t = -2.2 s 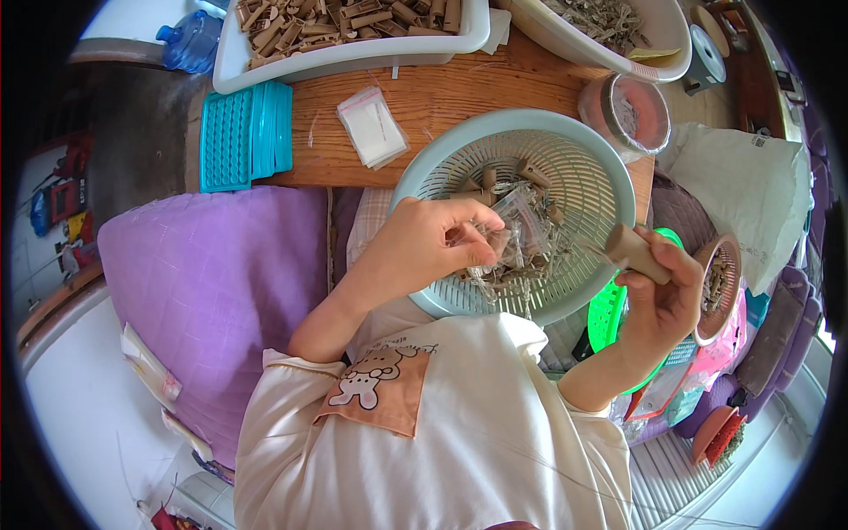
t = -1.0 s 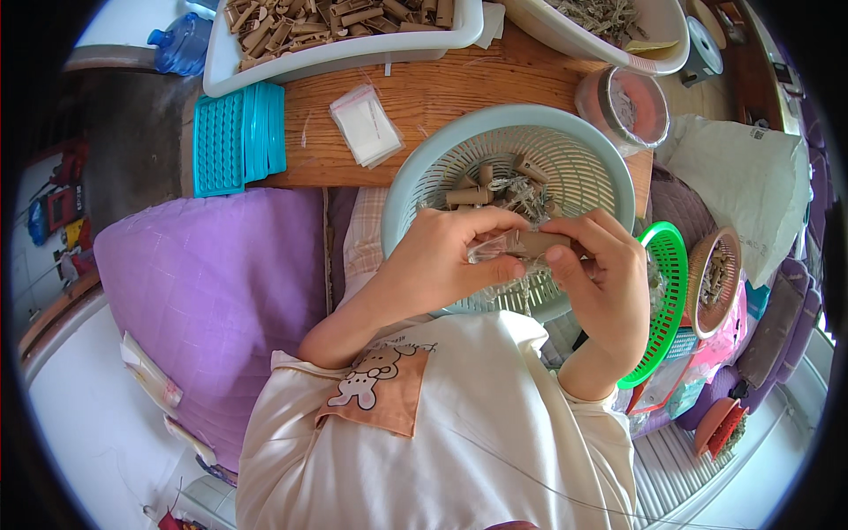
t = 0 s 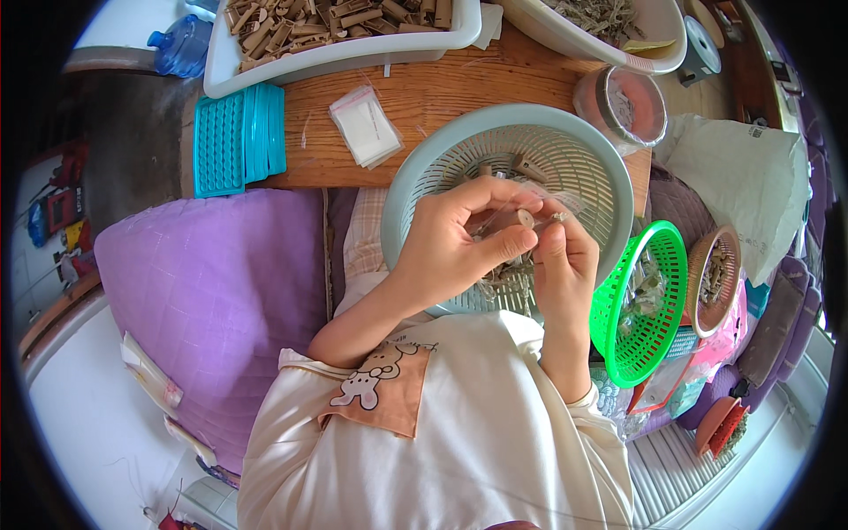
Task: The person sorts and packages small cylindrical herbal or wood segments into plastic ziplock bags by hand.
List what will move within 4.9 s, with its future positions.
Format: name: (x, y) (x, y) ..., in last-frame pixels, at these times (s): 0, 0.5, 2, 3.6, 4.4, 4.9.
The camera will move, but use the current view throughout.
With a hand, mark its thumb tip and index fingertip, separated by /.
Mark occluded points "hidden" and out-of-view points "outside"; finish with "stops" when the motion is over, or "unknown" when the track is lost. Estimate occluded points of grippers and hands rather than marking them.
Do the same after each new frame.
brown cylindrical segment with tassel: (510, 221) hidden (534, 278) hidden hidden hidden
small clear plastic bag: (519, 221) hidden (546, 270) hidden hidden hidden
small clear plastic bag: hidden hidden hidden hidden (343, 125) (491, 215)
left hand: (531, 238)/(530, 198) (507, 222)/(523, 202) (525, 231)/(516, 218) unknown
right hand: (552, 225)/(531, 193) (512, 232)/(511, 198) (586, 235)/(578, 207) (679, 273)/(684, 269) (667, 251)/(672, 246) (525, 215)/(521, 165)

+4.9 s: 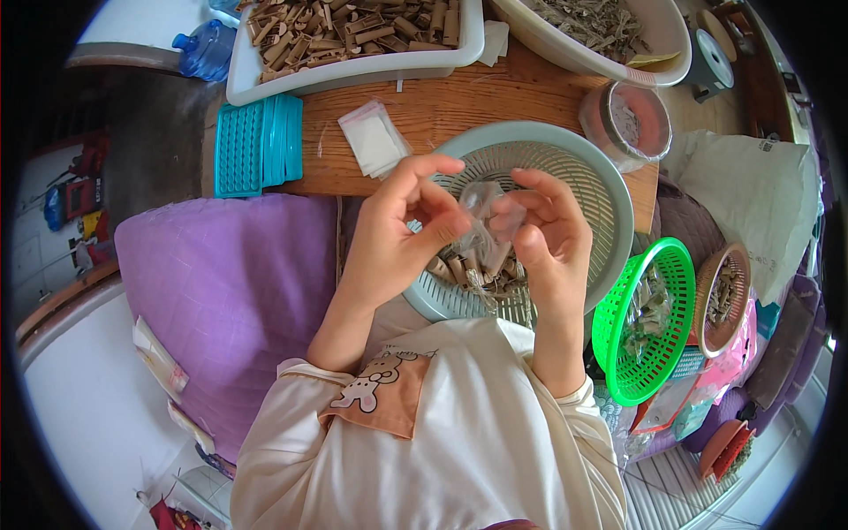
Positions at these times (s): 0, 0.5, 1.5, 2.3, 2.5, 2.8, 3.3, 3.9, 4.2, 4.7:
small clear plastic bag: (485, 225) (464, 239) (465, 247) (476, 256) (480, 290) (502, 283) (475, 245) (492, 257) (472, 236) (475, 237)
brown cylindrical segment with tassel: hidden hidden (551, 220) (551, 220) (551, 220) (551, 220) (569, 226) (542, 238) (526, 227) (563, 223)
left hand: (468, 220)/(454, 168) (436, 189)/(476, 182) (465, 253)/(473, 223) (480, 265)/(476, 249) (481, 294)/(491, 241) (472, 308)/(486, 291) (464, 260)/(478, 242) (488, 270)/(506, 248) (468, 240)/(485, 237) (470, 246)/(486, 243)
right hand: (516, 226)/(516, 178) (499, 228)/(504, 215) (491, 259)/(495, 256) (492, 275)/(499, 256) (508, 290)/(507, 291) (533, 269)/(537, 243) (565, 235)/(572, 217) (553, 267)/(559, 230) (536, 265)/(540, 229) (559, 251)/(573, 219)

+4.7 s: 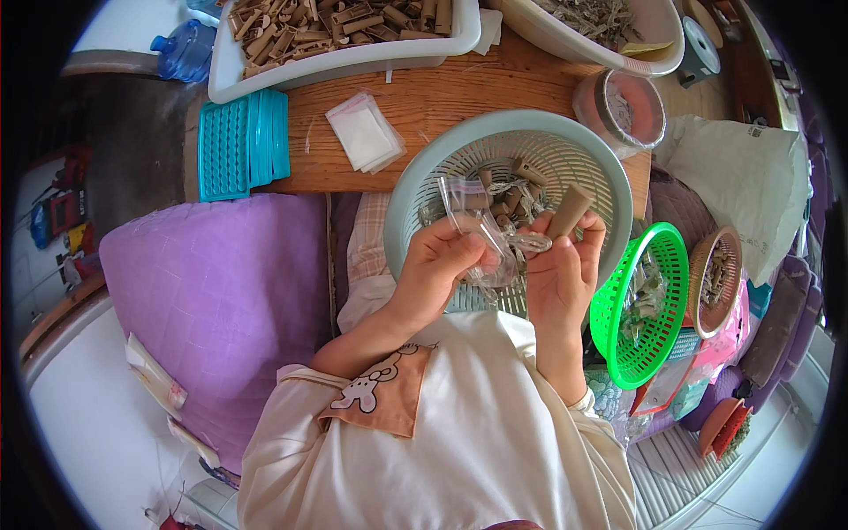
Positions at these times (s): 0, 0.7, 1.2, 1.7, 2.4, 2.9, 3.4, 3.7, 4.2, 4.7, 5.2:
small clear plastic bag: (477, 231) (505, 231) (506, 240) (500, 257) (515, 247) (517, 239) (507, 251) (501, 258) (525, 261) (535, 268) (523, 268)
brown cylindrical segment with tassel: (568, 213) (589, 230) (604, 244) (527, 250) (518, 240) (515, 242) (517, 251) (518, 257) (519, 267) (524, 274) (512, 266)
left hand: (473, 240)/(488, 236) (490, 248)/(488, 244) (483, 248)/(483, 218) (500, 274)/(497, 235) (515, 262)/(521, 234) (512, 233)/(520, 209) (502, 227)/(523, 214) (485, 202)/(487, 196) (515, 234)/(500, 229) (529, 253)/(514, 231) (512, 224)/(513, 230)
right hand: (564, 241)/(576, 209) (532, 243)/(531, 203) (599, 259)/(621, 231) (547, 267)/(554, 244) (521, 258)/(537, 226) (531, 229)/(527, 203) (516, 238)/(515, 212) (520, 252)/(516, 224) (560, 250)/(541, 218) (576, 238)/(543, 212) (562, 241)/(536, 214)

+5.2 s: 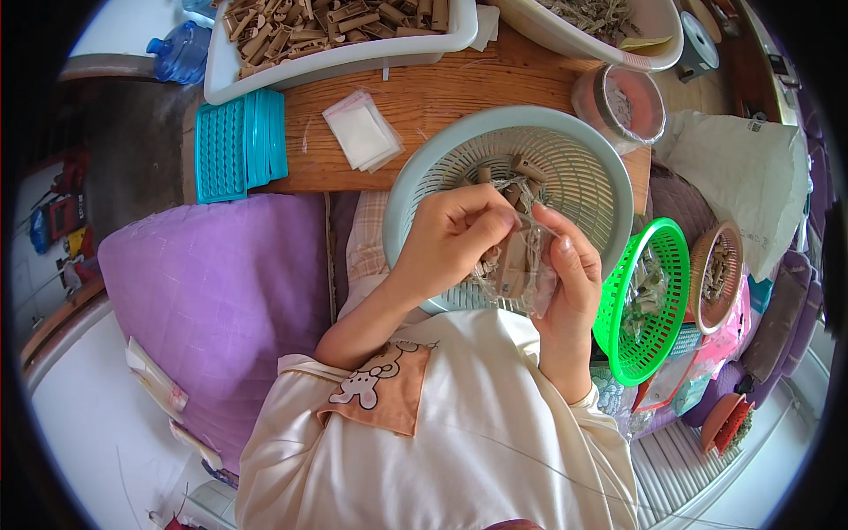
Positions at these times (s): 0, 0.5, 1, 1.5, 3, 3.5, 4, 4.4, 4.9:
small clear plastic bag: (523, 265) (539, 292) hidden hidden hidden hidden hidden hidden hidden
brown cylindrical segment with tassel: (513, 264) (523, 297) hidden hidden hidden hidden hidden hidden hidden
brown cylindrical segment with tassel: (529, 170) (529, 170) (529, 170) (527, 171) (517, 201) (517, 202) (514, 219) (460, 270) (582, 375)
small clear plastic bag: hidden hidden hidden hidden (360, 127) (356, 124) (368, 135) (444, 215) (539, 365)
left hand: (512, 220)/(513, 226) (523, 246)/(528, 235) (320, 159)/(303, 151) (371, 209)/(382, 201) (358, 142)/(349, 136) (355, 138)/(345, 122) (367, 140)/(351, 127) (445, 223)/(420, 199) (507, 355)/(533, 352)
right hand: (563, 238)/(536, 210) (590, 256)/(576, 284) (660, 282)/(665, 281) (532, 184)/(540, 165) (521, 215)/(516, 187) (520, 214)/(515, 188) (520, 235)/(510, 201) (480, 280)/(466, 251) (611, 352)/(573, 349)

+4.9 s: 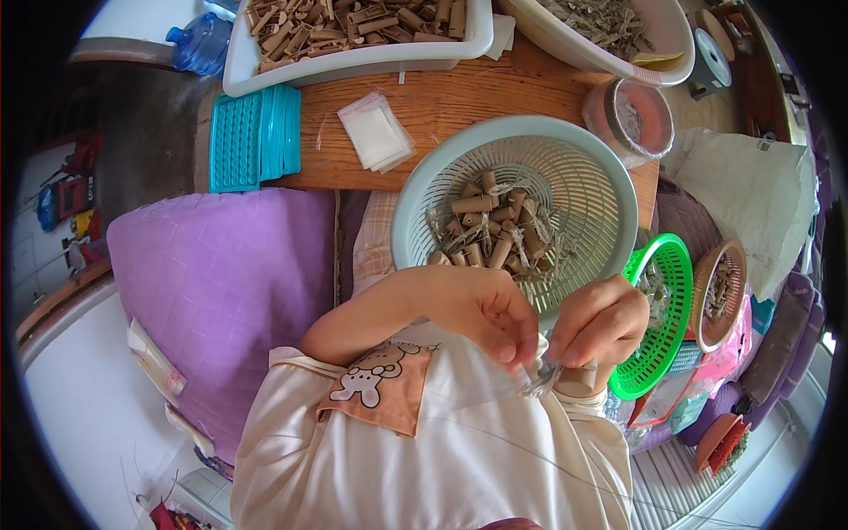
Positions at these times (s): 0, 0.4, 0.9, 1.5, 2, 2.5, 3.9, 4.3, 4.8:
brown cylindrical segment with tassel: (576, 378) (601, 258) (556, 230) (534, 247) (505, 216) (533, 233) (540, 260) (581, 286) hidden
small clear plastic bag: (537, 371) (517, 225) (514, 228) (506, 249) (518, 232) (529, 231) (546, 261) (580, 283) hidden
left hand: (505, 360)/(531, 358) (486, 237)/(483, 221) (487, 246)/(492, 215) (521, 268)/(527, 222) (529, 244)/(530, 205) (525, 228)/(511, 186) (534, 226)/(516, 224) (511, 204)/(521, 195) (126, 54)/(120, 62)
right hand: (608, 362)/(570, 357) (610, 277)/(609, 234) (570, 239)/(569, 219) (541, 251)/(551, 231) (528, 253)/(543, 221) (553, 224)/(537, 202) (588, 235)/(560, 218) (601, 260)/(608, 285) (658, 318)/(654, 332)

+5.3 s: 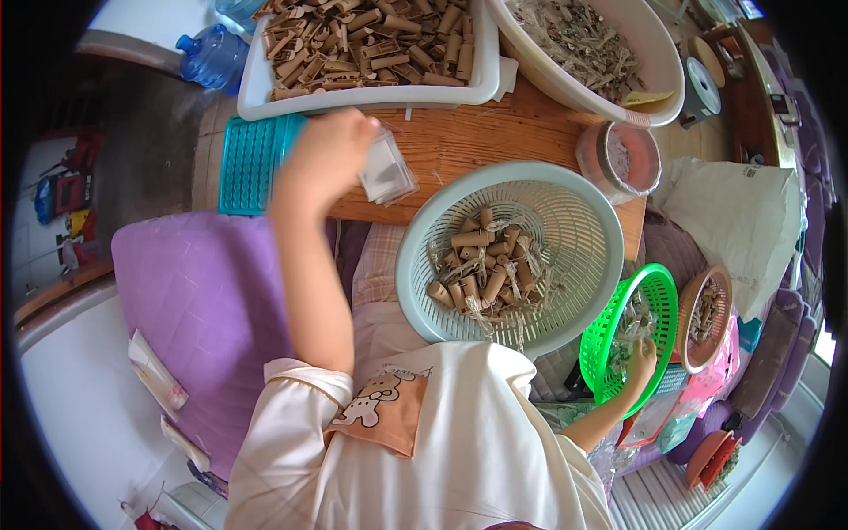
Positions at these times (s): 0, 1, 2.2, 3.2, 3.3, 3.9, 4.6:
brown cylindrical segment with tassel: (493, 285) (493, 285) (493, 285) (551, 238) (552, 238) (568, 246) (493, 286)
small clear plastic bag: hidden hidden hidden (477, 300) (522, 325) (517, 359) (474, 314)
small clear plastic bag: hidden hidden hidden (349, 185) (353, 211) stops
left hand: (375, 119)/(357, 138) (400, 155)/(365, 131) (366, 176)/(358, 164) (465, 324)/(466, 270) (497, 345)/(510, 295) (520, 361)/(528, 335) (473, 317)/(491, 306)
right hand: (639, 341)/(644, 340) (640, 328)/(642, 325) (654, 306)/(662, 296) (553, 255)/(556, 229) (550, 259)/(555, 231) (569, 276)/(578, 256) (503, 313)/(497, 268)

